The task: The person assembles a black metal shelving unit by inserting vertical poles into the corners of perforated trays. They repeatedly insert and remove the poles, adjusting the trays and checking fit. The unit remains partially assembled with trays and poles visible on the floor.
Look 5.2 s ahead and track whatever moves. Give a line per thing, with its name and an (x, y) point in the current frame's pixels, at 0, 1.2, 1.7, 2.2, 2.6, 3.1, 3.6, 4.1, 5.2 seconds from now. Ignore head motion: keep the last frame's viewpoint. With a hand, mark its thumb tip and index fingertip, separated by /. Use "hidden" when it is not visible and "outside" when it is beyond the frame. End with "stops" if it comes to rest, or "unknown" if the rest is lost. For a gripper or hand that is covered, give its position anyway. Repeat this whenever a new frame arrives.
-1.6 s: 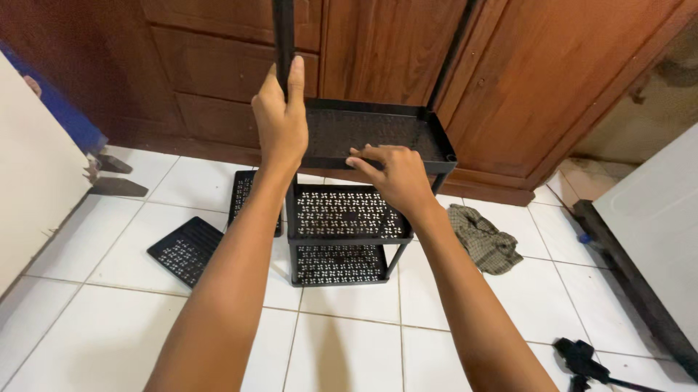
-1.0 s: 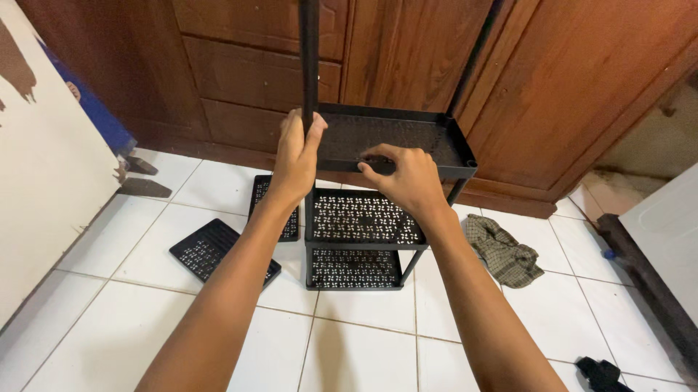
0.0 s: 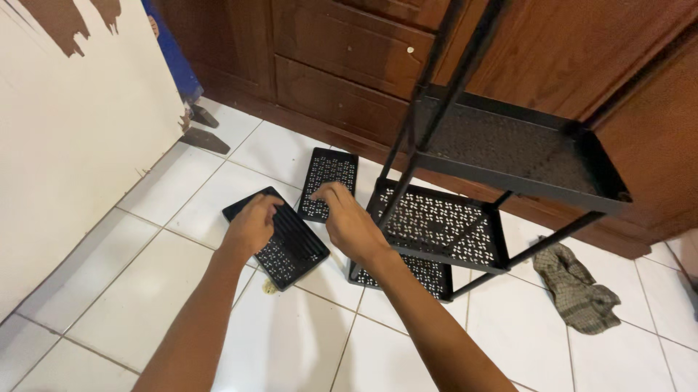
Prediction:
black tiered shelving rack: (453, 212) (453, 212) (453, 212) (453, 212) (453, 212) (453, 212) (435, 208) (384, 218) (375, 216)
black tube pole: hidden (279, 237) (286, 244) (291, 231) (296, 188) (345, 103) (444, 123) (457, 84) (493, 99)
left hand: (266, 218)/(279, 204) (285, 280)/(291, 278) (270, 263)/(278, 245) (280, 239)/(277, 224) (293, 198)/(288, 191) (352, 119)/(352, 120) (456, 125)/(455, 121) (477, 110)/(488, 91) (524, 136)/(501, 85)
right hand: (337, 220)/(316, 199) (300, 267)/(305, 252) (298, 259)/(301, 250) (313, 224)/(313, 221) (340, 215)/(343, 198) (511, 185)/(527, 158) (492, 201)/(495, 179) (424, 203)/(439, 189) (503, 228)/(497, 181)

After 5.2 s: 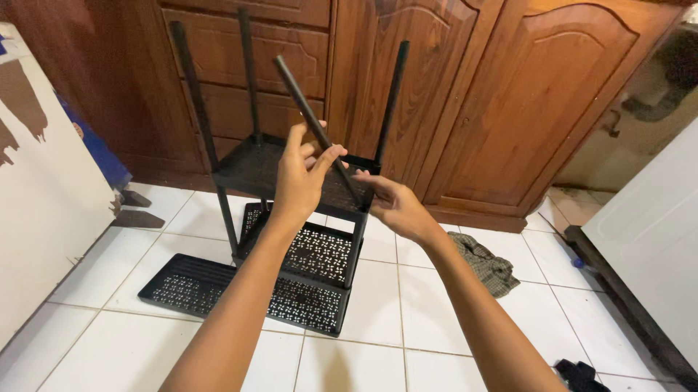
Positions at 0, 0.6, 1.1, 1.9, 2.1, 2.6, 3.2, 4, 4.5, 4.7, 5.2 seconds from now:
black tiered shelving rack: (300, 234) (289, 237) (288, 236) (288, 228) (287, 230) (288, 228) (294, 232) (288, 226) (287, 230) stops
black tube pole: (318, 131) (312, 128) (316, 129) (358, 129) (355, 125) (365, 123) (363, 124) (361, 131) (361, 129) (362, 126) (357, 131)
left hand: (338, 146)/(324, 123) (331, 147)/(318, 114) (334, 151)/(323, 119) (362, 149)/(365, 123) (361, 148)/(365, 131) (356, 189)/(356, 177) (364, 196)/(354, 189) (366, 137)/(367, 129) (369, 41)/(379, 81) (368, 39)/(374, 90) (363, 43)/(367, 85)
right hand: (365, 208)/(354, 180) (347, 229)/(340, 201) (336, 224)/(333, 201) (340, 217)/(343, 173) (342, 216)/(344, 173) (386, 122)/(366, 106) (362, 83)/(356, 112) (378, 135)/(354, 128) (344, 219)/(358, 174) (338, 215)/(353, 168) (337, 213)/(352, 170)

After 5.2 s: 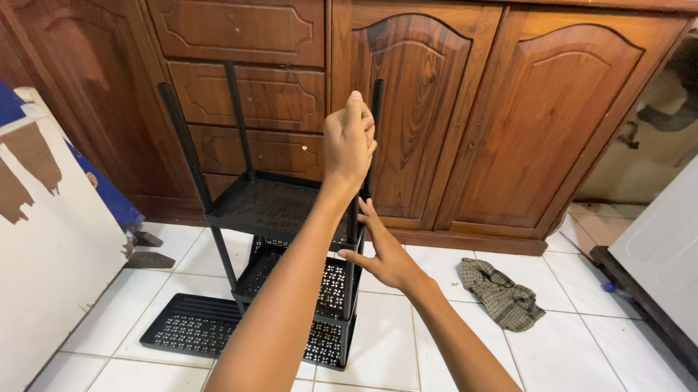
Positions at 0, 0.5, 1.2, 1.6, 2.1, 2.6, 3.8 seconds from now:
left hand: (352, 91)/(360, 130) (376, 98)/(358, 136) (362, 154)/(360, 160) (372, 144)/(376, 174) (375, 155)/(355, 181) (374, 151)/(364, 176) (358, 104)/(368, 138)
right hand: (339, 254)/(354, 208) (341, 254)/(338, 226) (334, 249)/(341, 229) (346, 248)/(351, 221) (339, 247)/(355, 209) (339, 249)/(352, 212) (332, 246)/(335, 216)

